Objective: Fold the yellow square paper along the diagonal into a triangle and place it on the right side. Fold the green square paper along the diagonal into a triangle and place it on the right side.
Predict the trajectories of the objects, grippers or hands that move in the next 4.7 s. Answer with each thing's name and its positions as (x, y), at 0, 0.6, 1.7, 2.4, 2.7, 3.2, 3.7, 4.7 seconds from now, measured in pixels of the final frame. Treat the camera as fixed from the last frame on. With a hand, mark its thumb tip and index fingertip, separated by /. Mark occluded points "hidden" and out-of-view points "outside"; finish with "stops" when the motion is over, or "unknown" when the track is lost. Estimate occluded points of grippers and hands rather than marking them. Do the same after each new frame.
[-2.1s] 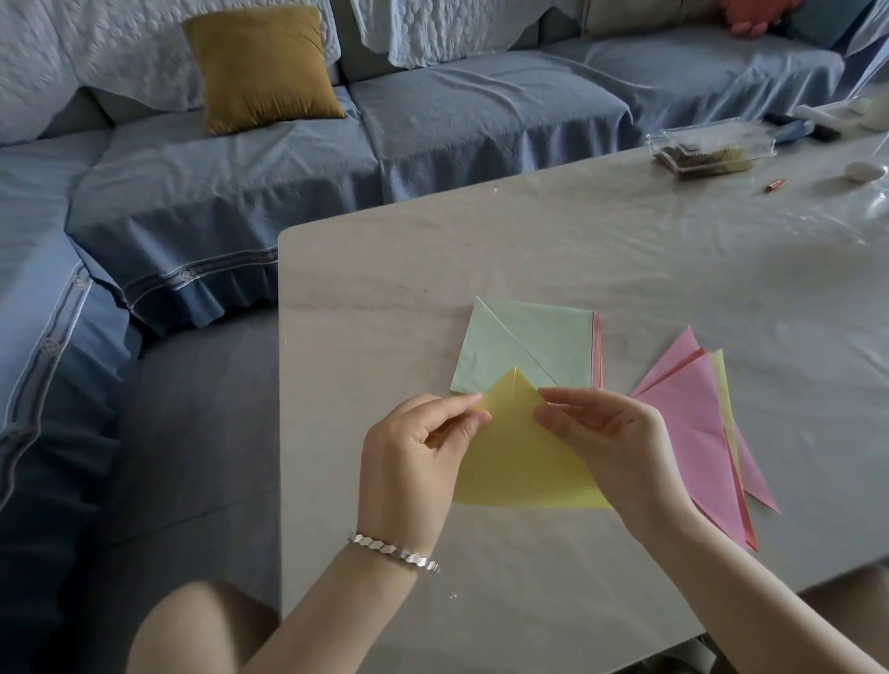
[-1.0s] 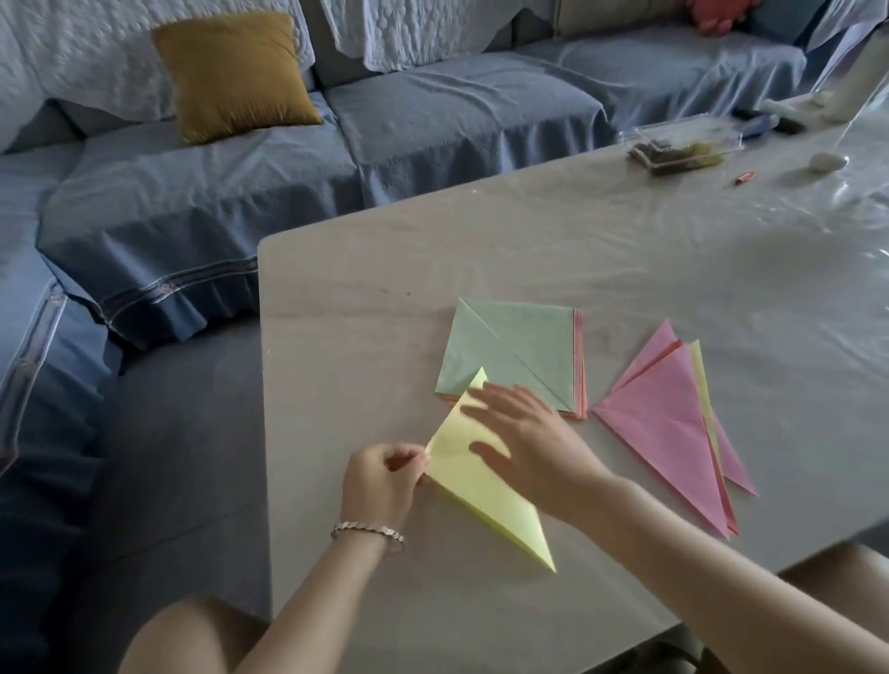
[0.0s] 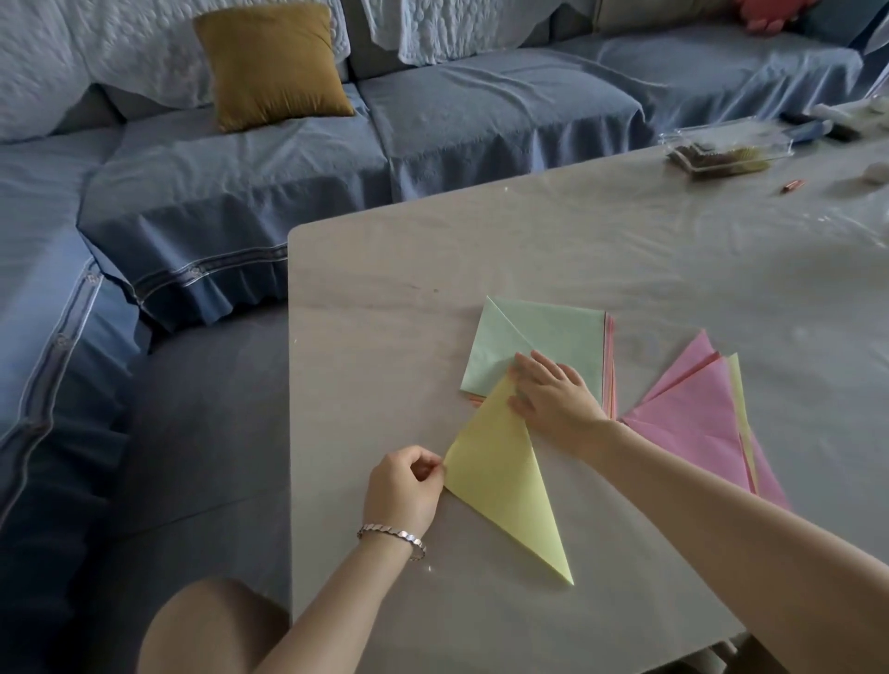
yellow paper sheet: (503, 475) (502, 473) (691, 428) (704, 436) stops
green paper sheet: (539, 342) (539, 342) (545, 355) (543, 350) (525, 386) (496, 450) (519, 428) (556, 476)
left hand: (442, 465)/(448, 470) (439, 466)/(447, 470) (472, 389)/(466, 368) (489, 365)/(480, 360) (467, 419)/(458, 408) (443, 428)/(443, 424) (460, 423)/(465, 426) (515, 425)/(524, 400)
right hand: (509, 393)/(506, 359) (542, 512)/(519, 425) (712, 421)/(700, 393) (563, 412)/(558, 390) (583, 460)/(560, 427) (519, 513)/(514, 521) (561, 418)/(564, 418) (565, 431)/(573, 412)

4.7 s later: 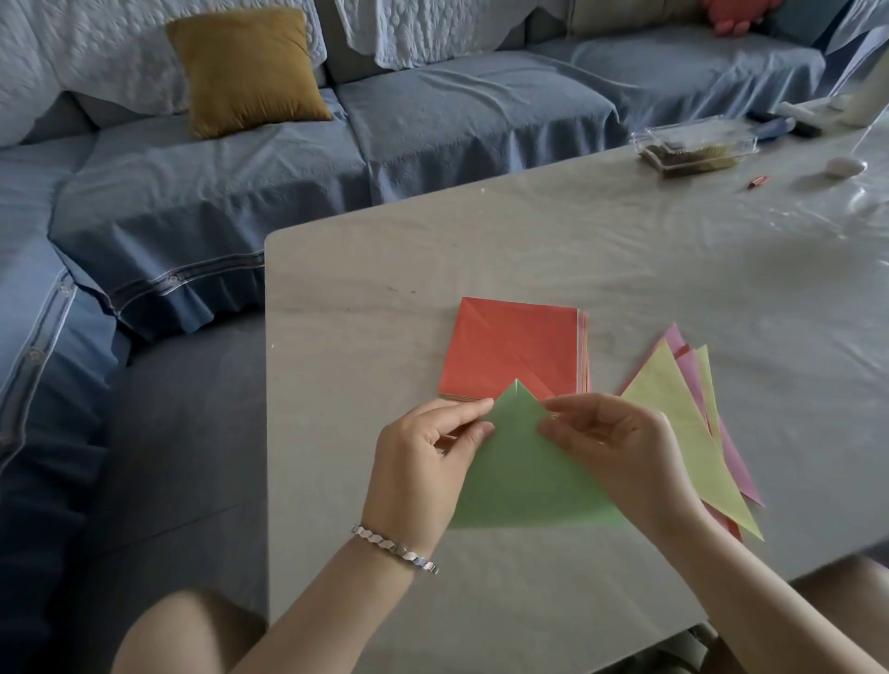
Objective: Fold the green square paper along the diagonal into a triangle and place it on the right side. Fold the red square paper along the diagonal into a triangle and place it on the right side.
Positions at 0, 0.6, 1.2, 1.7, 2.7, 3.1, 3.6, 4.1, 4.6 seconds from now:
green paper sheet: (521, 470) (511, 473) (463, 473) (465, 475) (468, 476) (470, 481) (533, 434) (668, 424) (668, 424)
red paper sheet: (514, 349) (514, 349) (514, 349) (514, 349) (514, 349) (514, 349) (514, 349) (514, 349) (526, 336)
left hand: (484, 422)/(492, 396) (483, 430)/(491, 399) (424, 456)/(429, 452) (415, 467)/(420, 464) (416, 466)/(418, 463) (416, 467)/(419, 463) (470, 419)/(476, 422) (449, 392)/(434, 365) (460, 363)/(445, 353)
right hand: (532, 426)/(538, 407) (529, 432)/(528, 420) (469, 477)/(454, 464) (499, 456)/(504, 458) (488, 470)/(484, 387) (522, 590)/(491, 465) (554, 436)/(547, 418) (575, 420)/(567, 382) (532, 413)/(526, 385)

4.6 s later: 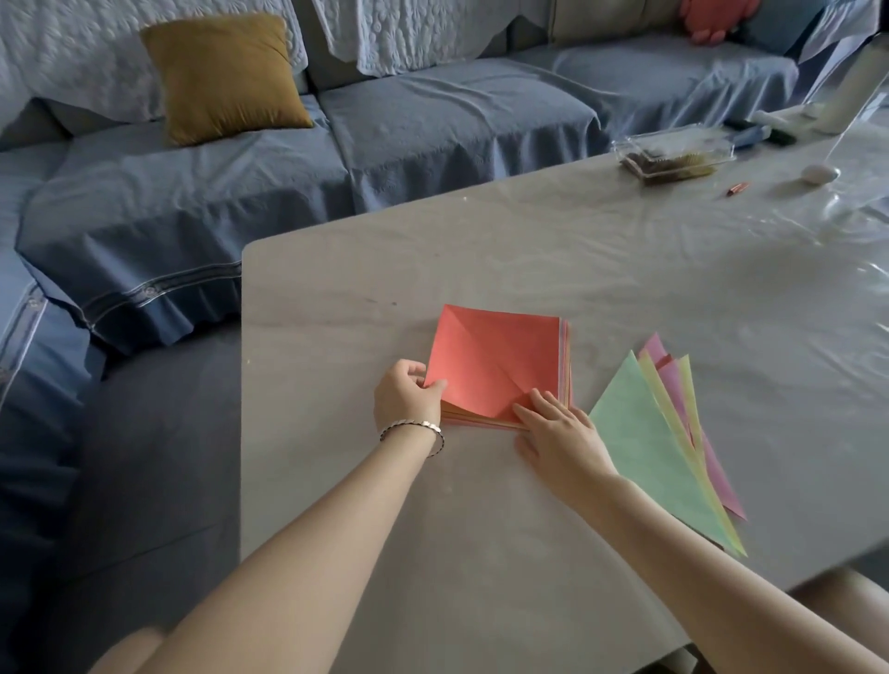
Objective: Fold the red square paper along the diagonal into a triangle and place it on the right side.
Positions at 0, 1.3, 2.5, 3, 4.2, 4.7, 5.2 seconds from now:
red paper sheet: (496, 363) (443, 453) (456, 494) (460, 506) (442, 500) stops
left hand: (441, 378)/(425, 368) (403, 431)/(407, 428) (452, 435)/(454, 405) (451, 438)/(453, 409) (404, 489)/(412, 482) stops
right hand: (514, 428)/(508, 399) (489, 474)/(484, 471) (498, 427)/(509, 414) (500, 433)/(508, 423) (485, 497)/(488, 502) (480, 409)/(468, 375) (477, 474)/(470, 394)

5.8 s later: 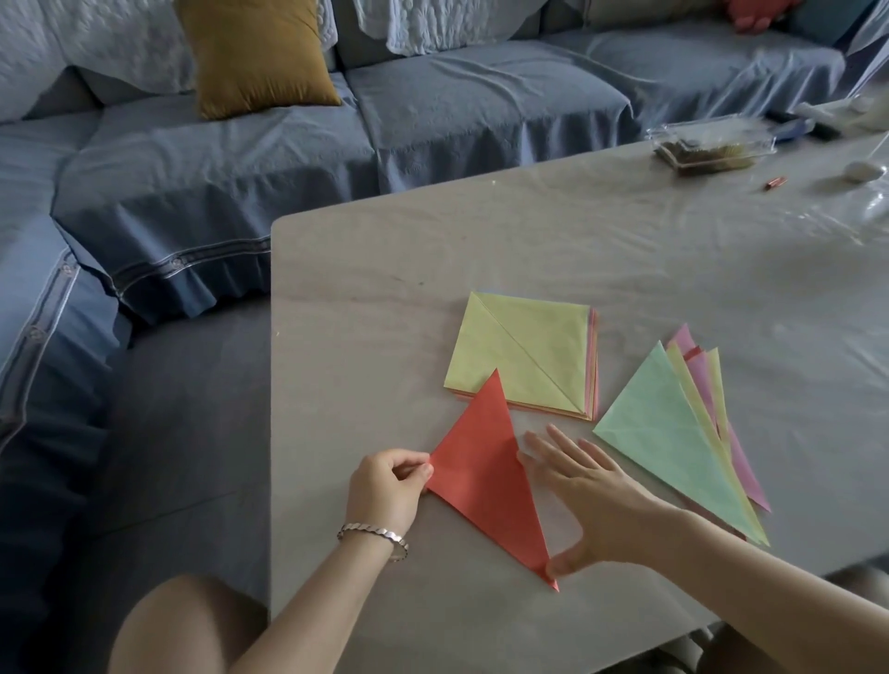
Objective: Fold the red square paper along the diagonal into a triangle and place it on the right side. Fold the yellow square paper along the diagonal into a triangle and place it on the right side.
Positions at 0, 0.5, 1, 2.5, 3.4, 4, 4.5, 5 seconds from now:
red paper sheet: (485, 470) (542, 445) (648, 438) stops
yellow paper sheet: (522, 350) (522, 350) (522, 350) (472, 450) (489, 434) (506, 460) (518, 470) (524, 473)
left hand: (426, 464)/(433, 456) (465, 437)/(472, 433) (463, 384)/(442, 353) (419, 422)/(407, 411) (440, 407)/(446, 401) (481, 430)/(491, 401) (480, 423)/(493, 405) (483, 424)/(493, 397)
right hand: (536, 569)/(515, 439) (551, 446)/(556, 400) (602, 422)/(590, 386) (505, 520)/(500, 514) (524, 411)/(532, 411) (522, 422)/(530, 419) (528, 421)/(534, 411) (531, 421)/(535, 413)

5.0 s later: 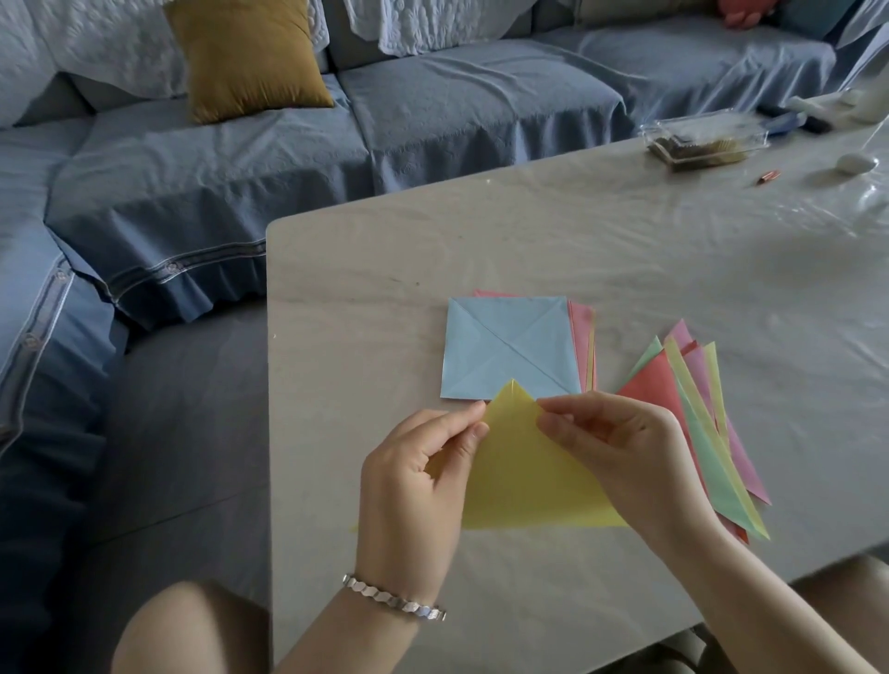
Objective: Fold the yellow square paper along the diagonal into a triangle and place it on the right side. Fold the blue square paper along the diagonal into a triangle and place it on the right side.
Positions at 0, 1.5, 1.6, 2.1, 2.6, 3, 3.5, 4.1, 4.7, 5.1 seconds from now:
yellow paper sheet: (520, 470) (471, 469) (474, 469) (474, 474) (478, 468) (496, 451) (674, 438) stops
blue paper sheet: (508, 345) (508, 345) (508, 345) (508, 345) (508, 345) (508, 345) (508, 345) (516, 345) (467, 416) (469, 444)
left hand: (480, 423)/(490, 395) (421, 466)/(429, 469) (425, 465)/(429, 469) (423, 467)/(425, 468) (418, 467)/(425, 468) (430, 457)/(435, 456) (454, 390)/(432, 365) (466, 369)/(447, 354) (407, 447)/(399, 440) (425, 417)/(417, 405)
right hand: (529, 418)/(532, 411) (510, 456)/(502, 446) (505, 441)/(501, 431) (484, 424)/(481, 367) (528, 566)/(506, 438) (508, 500)/(511, 411) (683, 432)/(689, 402) (535, 415)/(527, 397) (534, 491)/(508, 461) (505, 502)/(500, 508)

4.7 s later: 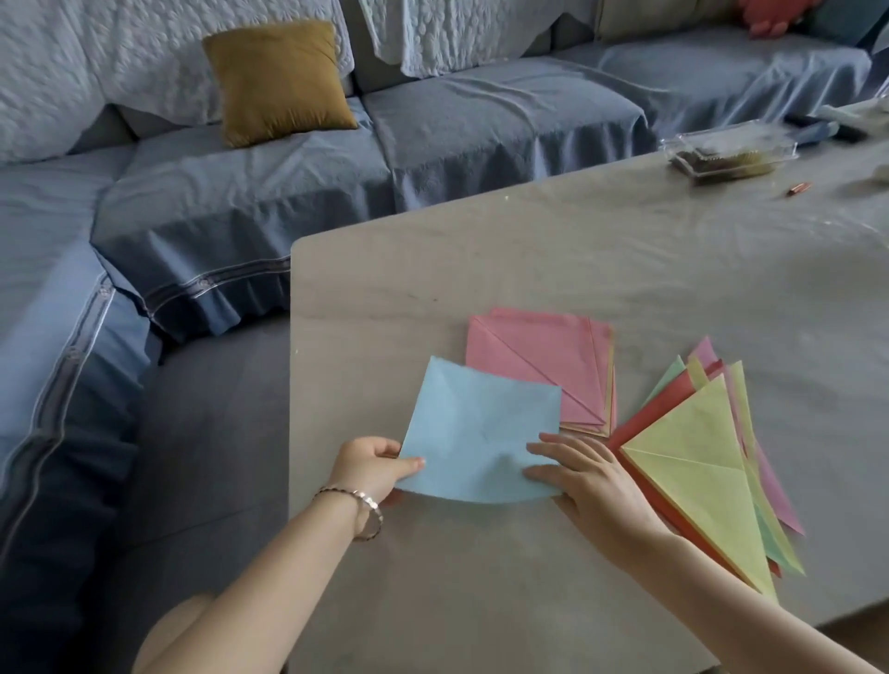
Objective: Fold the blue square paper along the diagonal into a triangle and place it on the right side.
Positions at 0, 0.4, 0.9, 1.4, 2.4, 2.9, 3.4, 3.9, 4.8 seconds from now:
blue paper sheet: (482, 435) (483, 464) (499, 459) (516, 466) (523, 482) (511, 514) (481, 476) (484, 499) (486, 500)
left hand: (422, 464)/(415, 458) (441, 435)/(432, 422) (453, 446)/(458, 446) (496, 430)/(492, 400) (492, 422)/(493, 404) (498, 444)/(503, 414) (432, 465)/(439, 465) (427, 488)/(440, 494) (430, 486)/(436, 490)
right hand: (551, 513)/(524, 481) (520, 524)/(515, 529) (535, 419)/(528, 425) (529, 422)/(532, 431) (539, 423)/(544, 419) (518, 456)/(519, 453) (481, 466)/(469, 450) (525, 485)/(526, 488) (510, 497)/(509, 408)

